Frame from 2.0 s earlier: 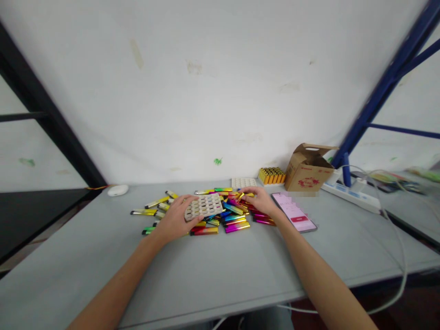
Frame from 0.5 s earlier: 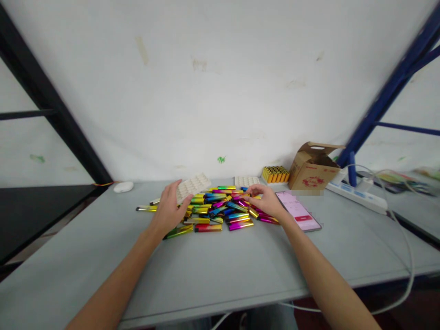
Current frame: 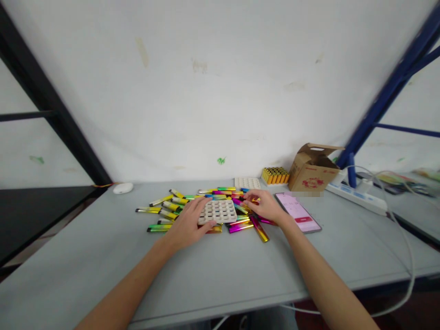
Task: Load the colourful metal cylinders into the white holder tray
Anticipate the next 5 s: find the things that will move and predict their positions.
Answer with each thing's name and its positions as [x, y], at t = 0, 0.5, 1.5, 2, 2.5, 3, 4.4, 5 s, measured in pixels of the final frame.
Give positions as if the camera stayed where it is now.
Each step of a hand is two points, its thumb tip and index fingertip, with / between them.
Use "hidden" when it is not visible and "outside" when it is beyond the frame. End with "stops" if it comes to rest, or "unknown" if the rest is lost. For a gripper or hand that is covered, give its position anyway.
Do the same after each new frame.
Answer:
white holder tray: [218, 212] [221, 210] [225, 207] [225, 207] [224, 209] [220, 207] [226, 207] [226, 207]
gold and silver metal lighter: [205, 192] [205, 192] [205, 192] [207, 186] [210, 197] [230, 206] [260, 191] [257, 192]
left hand: [212, 220]/[212, 200] [215, 219]/[214, 198] [197, 187]/[200, 186] [203, 188]/[208, 185] [217, 199]/[216, 188] [223, 209]/[220, 191] [218, 218]/[219, 199] [220, 218]/[220, 199]
right hand: [244, 202]/[244, 202] [230, 223]/[228, 197] [237, 210]/[234, 195] [235, 211]/[233, 196] [237, 203]/[235, 188] [232, 208]/[224, 203] [259, 183]/[259, 195] [255, 184]/[257, 196]

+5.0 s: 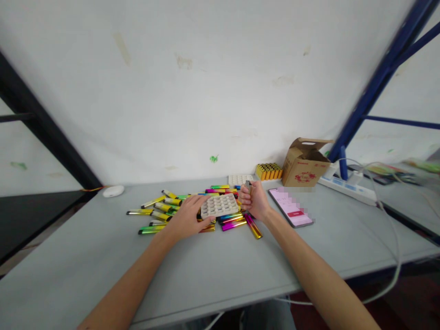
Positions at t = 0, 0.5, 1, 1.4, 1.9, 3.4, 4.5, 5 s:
white holder tray: [219, 205] [219, 206] [219, 206] [217, 208] [219, 208] [218, 208] [199, 195] [202, 199]
gold and silver metal lighter: [248, 189] [247, 188] [247, 186] [235, 191] [234, 191] [229, 191] [207, 177] [210, 181]
left hand: [213, 217]/[213, 198] [212, 219]/[209, 197] [212, 217]/[207, 199] [213, 223]/[209, 195] [216, 218]/[212, 199] [217, 220]/[212, 200] [200, 205]/[192, 188] [202, 208]/[193, 191]
right hand: [247, 182]/[249, 193] [250, 177]/[242, 189] [246, 177]/[240, 182] [232, 189]/[230, 189] [232, 190]/[231, 184] [228, 196]/[227, 200] [228, 203]/[224, 200] [236, 194]/[234, 191]

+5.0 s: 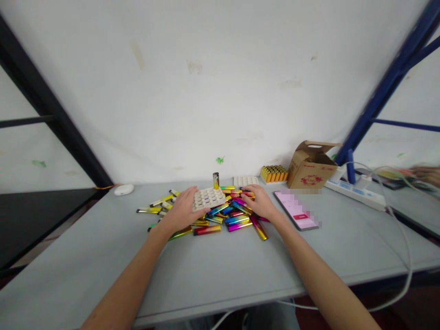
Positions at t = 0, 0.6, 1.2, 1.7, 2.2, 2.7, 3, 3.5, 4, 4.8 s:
white holder tray: [208, 199] [219, 209] [220, 209] [220, 209] [220, 209] [220, 209] [221, 210] [220, 210] [207, 203] [188, 199]
gold and silver metal lighter: [216, 182] [230, 192] [231, 192] [231, 191] [231, 191] [231, 191] [230, 192] [230, 193] [217, 185] [199, 182]
left hand: [208, 208]/[199, 191] [218, 220]/[214, 200] [219, 219]/[215, 200] [219, 219]/[215, 199] [219, 218]/[215, 199] [219, 219]/[214, 199] [219, 220]/[214, 201] [219, 220]/[213, 200] [205, 213]/[200, 195] [188, 208]/[181, 194]
right hand: [241, 195]/[239, 192] [256, 191]/[251, 190] [253, 201]/[251, 200] [255, 190]/[254, 188] [252, 196]/[249, 192] [249, 200]/[247, 202] [249, 198]/[248, 200] [253, 190]/[253, 193] [253, 192]/[252, 194] [227, 191]/[225, 188]

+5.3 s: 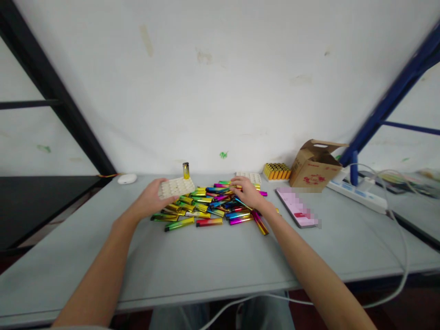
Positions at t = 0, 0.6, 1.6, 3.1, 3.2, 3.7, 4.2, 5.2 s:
white holder tray: [177, 188] [176, 186] [183, 185] [226, 196] stops
gold and silver metal lighter: [186, 171] [184, 169] [190, 168] [236, 180] stops
left hand: [178, 196]/[169, 182] [177, 194]/[168, 181] [184, 193]/[175, 180] [227, 204]/[223, 189] [228, 205]/[224, 190] [226, 207]/[222, 190] [221, 201]/[223, 187] [219, 200]/[221, 191]
right hand: [231, 188]/[227, 187] [225, 195]/[220, 194] [197, 216]/[197, 214] [253, 179]/[253, 183] [251, 179]/[252, 183] [259, 173]/[251, 180] [257, 173]/[253, 182] [257, 171]/[251, 185]

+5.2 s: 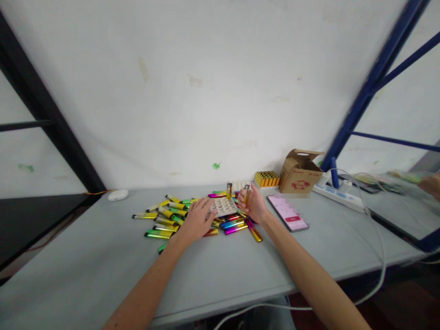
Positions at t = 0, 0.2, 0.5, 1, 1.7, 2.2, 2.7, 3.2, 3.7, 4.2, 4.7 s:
gold metal lighter: [247, 195] [247, 195] [247, 195] [245, 196] [247, 194] [244, 195] [244, 191] [241, 191] [237, 197] [233, 195] [226, 192]
right hand: [249, 181]/[244, 194] [248, 183]/[243, 195] [246, 186]/[246, 198] [246, 186]/[243, 196] [245, 188]/[246, 196] [245, 184]/[238, 193] [241, 186]/[236, 188] [235, 194]/[234, 192] [232, 199]/[228, 196] [230, 197]/[228, 192] [231, 195]/[226, 183]

